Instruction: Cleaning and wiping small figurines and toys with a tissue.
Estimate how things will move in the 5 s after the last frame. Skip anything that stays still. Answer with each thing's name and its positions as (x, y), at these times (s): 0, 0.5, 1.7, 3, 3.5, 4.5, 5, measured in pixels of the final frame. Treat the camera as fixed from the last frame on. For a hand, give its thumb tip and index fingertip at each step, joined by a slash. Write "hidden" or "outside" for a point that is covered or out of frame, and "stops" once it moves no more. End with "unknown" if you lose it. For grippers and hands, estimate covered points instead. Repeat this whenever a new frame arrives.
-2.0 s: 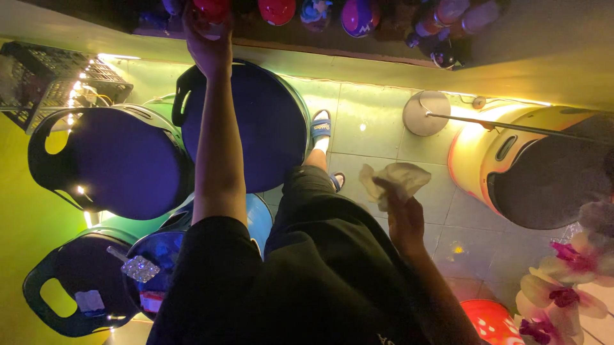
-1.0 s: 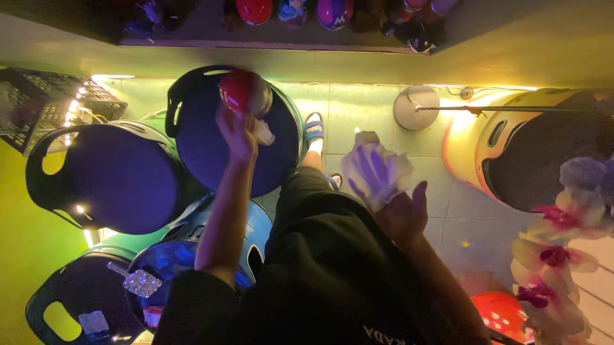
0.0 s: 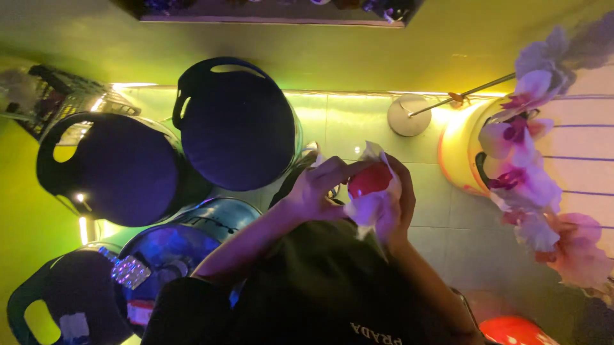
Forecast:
white tissue: (374, 203) (353, 211) (149, 169) (158, 61) (99, 58) (73, 64) (105, 61)
red and white Poké Ball: (368, 183) (338, 201) (169, 178) (137, 76) (109, 74) (96, 80) (97, 84)
small white paper scrap: hidden hidden hidden hidden hidden (63, 98) (17, 92)
left hand: (361, 212)/(361, 163) (334, 230)/(343, 181) (182, 184)/(202, 162) (155, 100)/(113, 55) (123, 100)/(113, 65) (129, 108)/(82, 83) (101, 98)/(52, 47)
right hand: (387, 194)/(385, 158) (344, 215)/(334, 184) (151, 180)/(154, 157) (149, 44)/(136, 48) (96, 43)/(97, 43) (77, 60)/(83, 39) (122, 72)/(120, 52)

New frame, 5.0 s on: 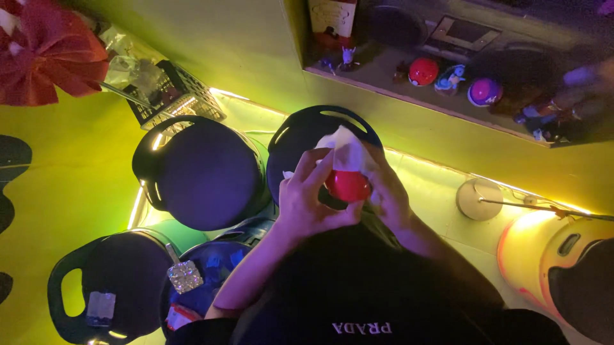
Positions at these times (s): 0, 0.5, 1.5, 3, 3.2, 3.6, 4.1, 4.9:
white tissue: (345, 149) (348, 174) (341, 198) (369, 183) (361, 172) (382, 214) (387, 181) (357, 159)
red and white Poké Ball: (348, 178) (349, 190) (330, 202) (355, 197) (362, 198) (360, 215) (365, 187) (364, 184)
small white paper scrap: (288, 174) (296, 172) hidden hidden (306, 175) hidden hidden (308, 179)
left hand: (362, 201)/(343, 150) (348, 213)/(353, 188) (325, 203)/(337, 183) (355, 228)/(341, 168) (360, 214)/(352, 176) (354, 249)/(366, 185) (358, 212)/(332, 170) (368, 213)/(340, 173)
right hand: (369, 171)/(356, 142) (354, 205)/(343, 158) (337, 234)/(334, 203) (368, 198)/(359, 162) (387, 182)/(362, 158) (369, 226)/(344, 188) (401, 165)/(377, 160) (408, 167)/(356, 154)

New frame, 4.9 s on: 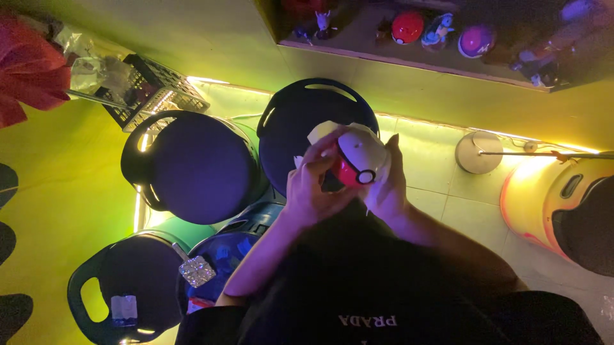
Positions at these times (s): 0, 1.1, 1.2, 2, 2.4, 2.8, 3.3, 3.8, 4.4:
white tissue: (347, 134) (375, 141) (375, 130) (391, 162) (414, 146) (441, 161) (449, 167) (431, 143) (404, 139)
red and white Poké Ball: (358, 159) (348, 154) (347, 159) (375, 143) (378, 113) (369, 43) (370, 17) (424, 124) (398, 50)
small white paper scrap: (298, 161) (334, 194) (337, 197) hidden hidden hidden hidden (406, 145) (356, 83)
left hand: (365, 188)/(331, 151) (354, 177)/(337, 133) (343, 178)/(341, 141) (380, 177)/(364, 112) (381, 140)/(378, 90) (373, 68)/(372, 20) (374, 42)/(364, 18) (415, 122)/(419, 89) (397, 74)/(398, 48)
right hand: (401, 135)/(347, 129) (373, 158)/(363, 132) (380, 148)/(367, 117) (399, 129)/(366, 129) (441, 132)/(406, 126) (474, 146)/(435, 140) (481, 152)/(438, 154) (442, 150)/(415, 153) (413, 131)/(396, 132)

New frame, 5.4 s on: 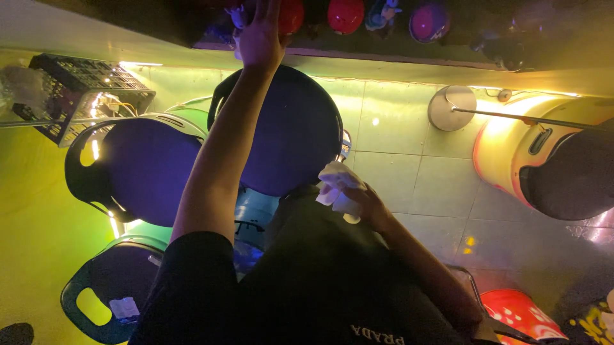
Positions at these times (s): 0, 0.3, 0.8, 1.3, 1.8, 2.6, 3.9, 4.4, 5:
white tissue: (340, 188) (343, 191) (349, 192) (355, 190) (347, 162) (254, 221) (279, 204) (279, 231) (279, 235)
lavender figurine on dark base: (236, 17) (236, 17) (246, 27) (242, 28) (308, 159) (264, 221) (251, 198) (271, 209) (268, 210)
left hand: (289, 40)/outside (287, 53)/(272, 5) (258, 34)/(237, 16) (252, 37)/(238, 28) (294, 186)/(289, 162) (238, 278)/(222, 263) (244, 248)/(224, 231) (262, 268)/(242, 245) (258, 272)/(238, 245)
right hand: (344, 186)/(324, 176) (349, 196)/(334, 183) (361, 204)/(352, 174) (376, 183)/(358, 173) (371, 183)/(345, 155) (267, 234)/(260, 233) (273, 238)/(270, 213) (278, 241)/(271, 215) (281, 246)/(266, 216)

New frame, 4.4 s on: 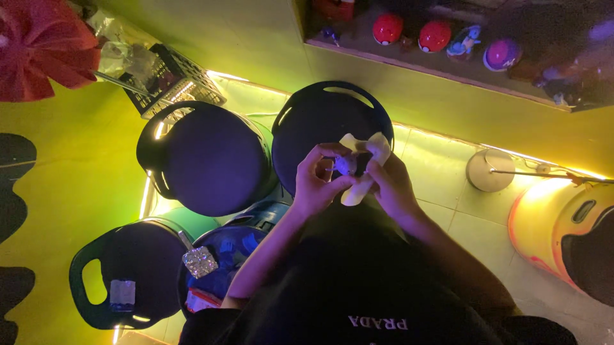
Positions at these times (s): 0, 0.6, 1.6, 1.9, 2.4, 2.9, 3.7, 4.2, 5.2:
white tissue: (369, 161) (378, 153) (380, 167) (383, 163) (371, 165) (372, 164) (372, 177) (395, 146) (379, 157)
lavender figurine on dark base: (347, 165) (346, 162) (354, 169) (353, 167) (349, 165) (350, 165) (348, 163) (346, 158) (348, 148)
left hand: (356, 181)/(344, 155) (355, 178)/(342, 152) (362, 188)/(353, 156) (359, 187)/(351, 153) (355, 183)/(347, 153) (357, 183)/(348, 152) (354, 178)/(350, 146) (349, 171)/(344, 140) (348, 161)/(343, 136)
right hand: (371, 165)/(362, 150) (383, 157)/(366, 139) (420, 146)/(382, 127) (376, 174)/(401, 132) (371, 163)/(376, 154) (366, 170)/(365, 162) (361, 183)/(352, 168) (394, 142)/(370, 134) (377, 148)/(357, 139)

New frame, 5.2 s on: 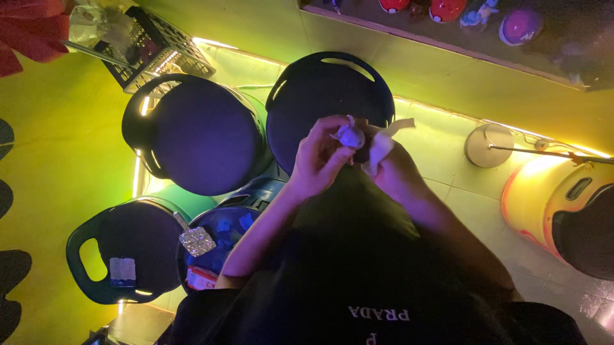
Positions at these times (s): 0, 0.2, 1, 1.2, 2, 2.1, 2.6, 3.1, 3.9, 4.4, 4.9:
white tissue: (383, 144) (383, 139) (411, 138) (416, 139) (428, 155) (429, 153) (421, 153) (424, 145) (370, 130) (384, 134) (370, 146)
lavender figurine on dark base: (352, 138) (354, 142) (351, 13) outside outside stops
small dark purple figurine: (332, 3) (332, 3) (332, 3) hidden hidden hidden (322, 9) (336, 35) (369, 158) (348, 159) (361, 170)
left hand: (350, 150)/(346, 121) (358, 157)/(349, 124) (354, 22)/outside (356, 3)/outside (352, 13)/outside (349, 16)/outside (337, 17)/(319, 24) (341, 49)/(344, 56) (369, 175)/(360, 167) (351, 177)/(354, 176) (361, 184)/(357, 178)
right hand: (381, 134)/(359, 123) (370, 145)/(357, 137) (414, 137)/(400, 129) (418, 141)/(401, 139) (428, 161)/(427, 153) (427, 163)/(428, 154) (433, 170)/(423, 162) (451, 151)/(425, 140) (381, 141)/(372, 141) (396, 161)/(405, 102) (398, 152)/(383, 122)

